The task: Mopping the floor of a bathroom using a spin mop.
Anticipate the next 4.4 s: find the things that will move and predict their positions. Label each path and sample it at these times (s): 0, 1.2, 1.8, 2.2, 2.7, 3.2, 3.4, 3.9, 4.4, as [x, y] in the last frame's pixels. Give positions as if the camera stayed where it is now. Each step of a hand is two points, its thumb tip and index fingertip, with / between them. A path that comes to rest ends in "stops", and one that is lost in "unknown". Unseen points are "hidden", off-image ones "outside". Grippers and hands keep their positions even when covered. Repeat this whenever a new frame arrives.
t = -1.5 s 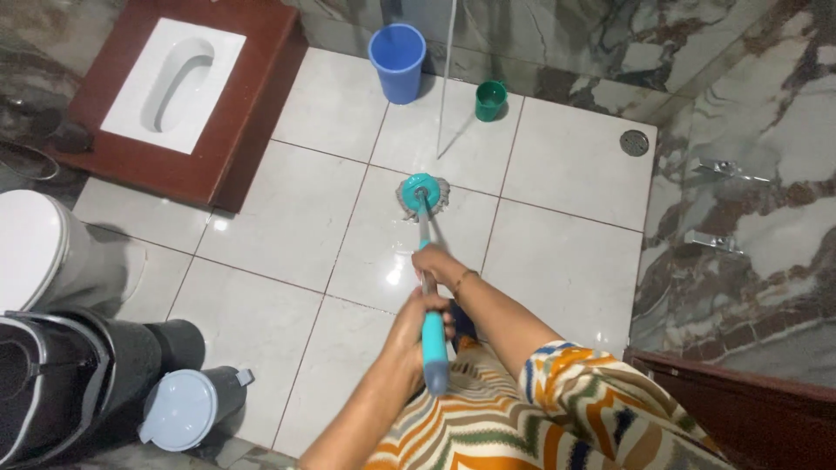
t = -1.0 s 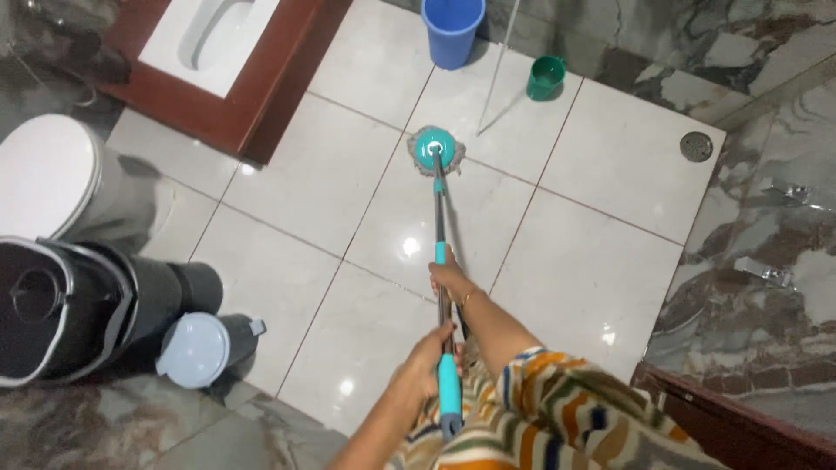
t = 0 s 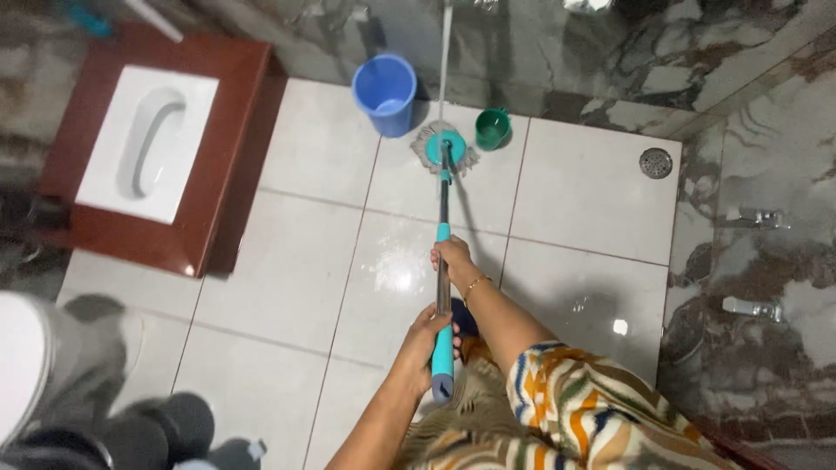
teal spin mop: [443, 232] [455, 354] [577, 231] [579, 276] [584, 392] [704, 308] [721, 277] [700, 233] [678, 268]
left hand: [450, 311]/[451, 302] [434, 469]/[436, 444] [564, 300]/[544, 276] [556, 350]/[553, 331] outside [705, 393]/[696, 382] [727, 357]/[697, 336] [715, 308]/[677, 280] [685, 351]/[660, 327]
right hand: [436, 243]/[438, 243] [456, 341]/[463, 331] [563, 234]/[569, 225] [563, 278]/[569, 267] [571, 378]/[563, 375] [676, 306]/[670, 301] [682, 281]/[676, 278] [665, 236]/[663, 238] [640, 269]/[640, 263]

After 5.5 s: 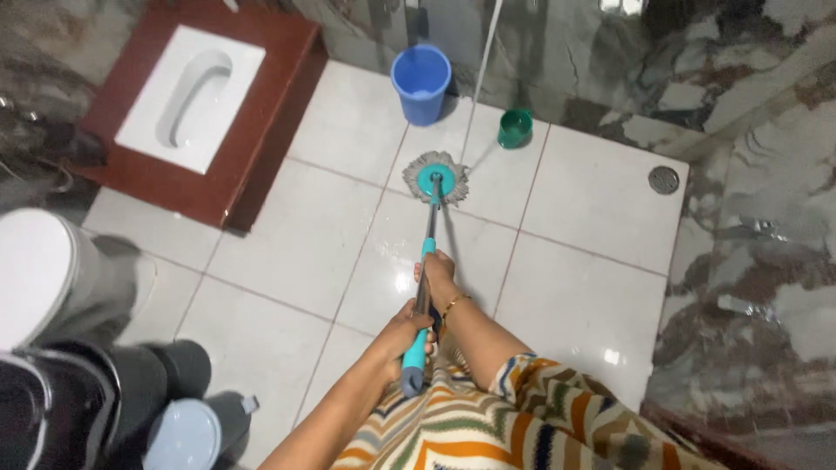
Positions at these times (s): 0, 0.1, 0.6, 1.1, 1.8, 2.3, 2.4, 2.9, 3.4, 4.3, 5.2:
teal spin mop: [430, 245] [433, 221] [460, 177] [417, 299] [399, 274] [422, 227] [416, 232] [353, 296] [374, 243] [264, 212] [355, 174]
left hand: [429, 321]/[428, 304] [430, 286]/[430, 272] [454, 240]/[444, 230] [393, 391]/[394, 372] [361, 332]/[366, 335] [387, 287]/[394, 279] [374, 295]/[383, 282] [278, 362]/[283, 361] [308, 293]/[317, 294] [141, 241]/[180, 230] [286, 206]/[289, 222]
right hand: [426, 253]/[422, 252] [429, 232]/[424, 230] [452, 196]/[458, 183] [411, 304]/[413, 302] [401, 269]/[395, 278] [415, 232]/[415, 242] [410, 237]/[409, 246] [358, 293]/[355, 298] [375, 255]/[370, 259] [320, 213]/[313, 220] [380, 188]/[380, 197]

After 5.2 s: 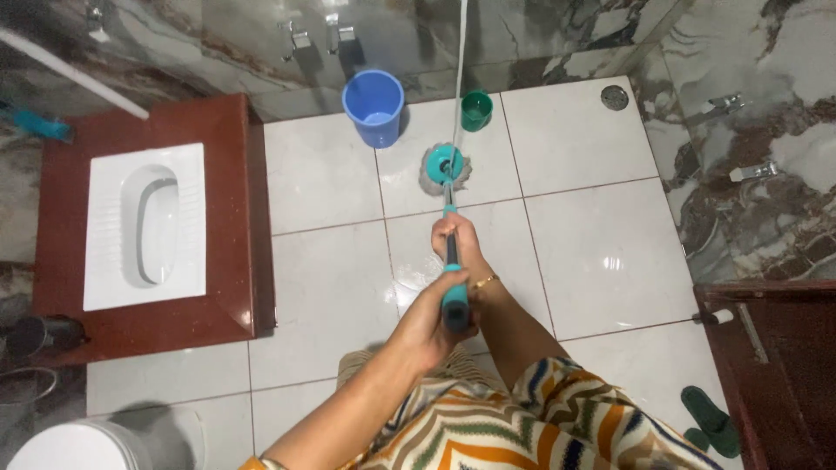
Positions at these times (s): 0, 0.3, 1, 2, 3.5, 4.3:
teal spin mop: [449, 213] [466, 216] [460, 231] [418, 354] [396, 355] [455, 211]
left hand: [463, 274]/[467, 288] [495, 277]/[493, 280] [467, 288]/[466, 289] [452, 466]/[454, 466] [397, 463]/[395, 468] [440, 268]/[441, 270]
right hand: [444, 215]/[448, 224] [464, 213]/[451, 224] [451, 240]/[452, 238] [423, 375]/[424, 363] [394, 367]/[410, 346] [444, 227]/[447, 221]

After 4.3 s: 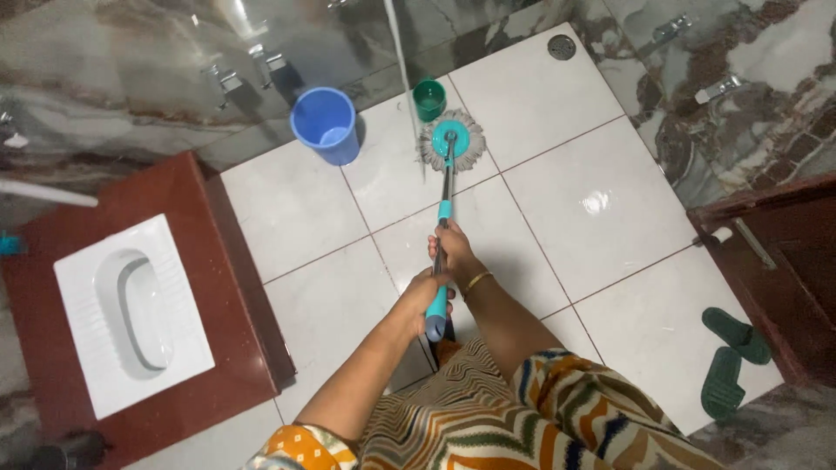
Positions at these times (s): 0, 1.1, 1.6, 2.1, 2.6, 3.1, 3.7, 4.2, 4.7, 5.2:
teal spin mop: [445, 210] [342, 435] [464, 410] [557, 366] [491, 341] [414, 303] [518, 405] outside [669, 416] [708, 312]
left hand: [449, 274]/[450, 276] outside outside/[538, 467] [608, 461]/[599, 451] [500, 433]/[499, 429] [435, 378]/[427, 353] outside outside outside [707, 369]/[698, 372]
right hand: [437, 228]/[438, 220] [356, 441]/[362, 411] [473, 423]/[464, 387] [537, 363]/[540, 369] [468, 343]/[477, 341] [413, 317]/[426, 306] [514, 413]/[517, 387] outside [635, 406]/[619, 412] [653, 313]/[657, 318]

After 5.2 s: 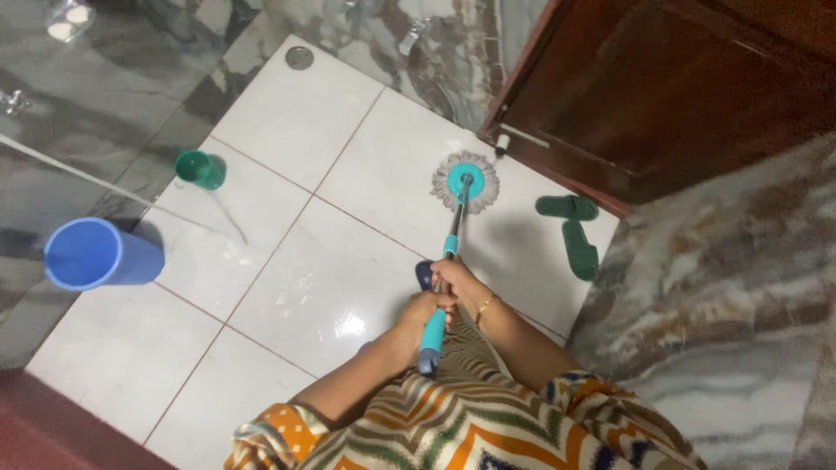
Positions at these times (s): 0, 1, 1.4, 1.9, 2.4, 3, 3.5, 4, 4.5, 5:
teal spin mop: [451, 244] [380, 218] [348, 322] [240, 289] [74, 224] [6, 145] outside outside outside [2, 154]
left hand: [454, 300]/[449, 307] [421, 254]/[425, 258] [401, 349]/[407, 355] [277, 301]/[223, 304] [57, 198]/[76, 213] outside outside outside outside outside
right hand: [432, 264]/[437, 267] [382, 252]/[386, 247] [366, 342]/[369, 341] [248, 285]/[260, 293] [204, 179]/[200, 185] [98, 200]/[105, 197] [32, 185]/[47, 174] [27, 178]/[16, 167] [53, 175]/[37, 163] [88, 181]/[75, 176]

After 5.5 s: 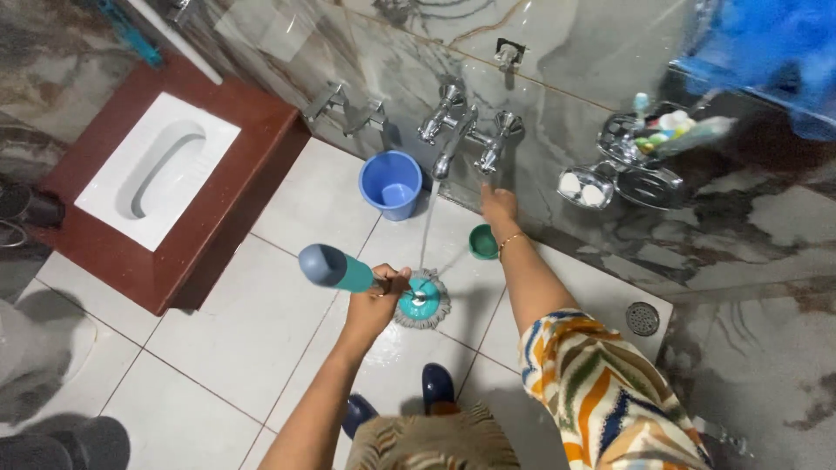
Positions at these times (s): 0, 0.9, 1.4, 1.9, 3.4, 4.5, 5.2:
teal spin mop: [376, 283] [388, 250] [373, 263] [360, 380] outside outside outside
left hand: [408, 271]/[403, 290] [421, 235]/[419, 252] [406, 251]/[402, 271] [350, 386]/[363, 382] outside outside outside
right hand: [482, 184]/[481, 197] [485, 158]/[492, 172] [465, 223]/[460, 233] [370, 332]/[360, 345] outside outside outside

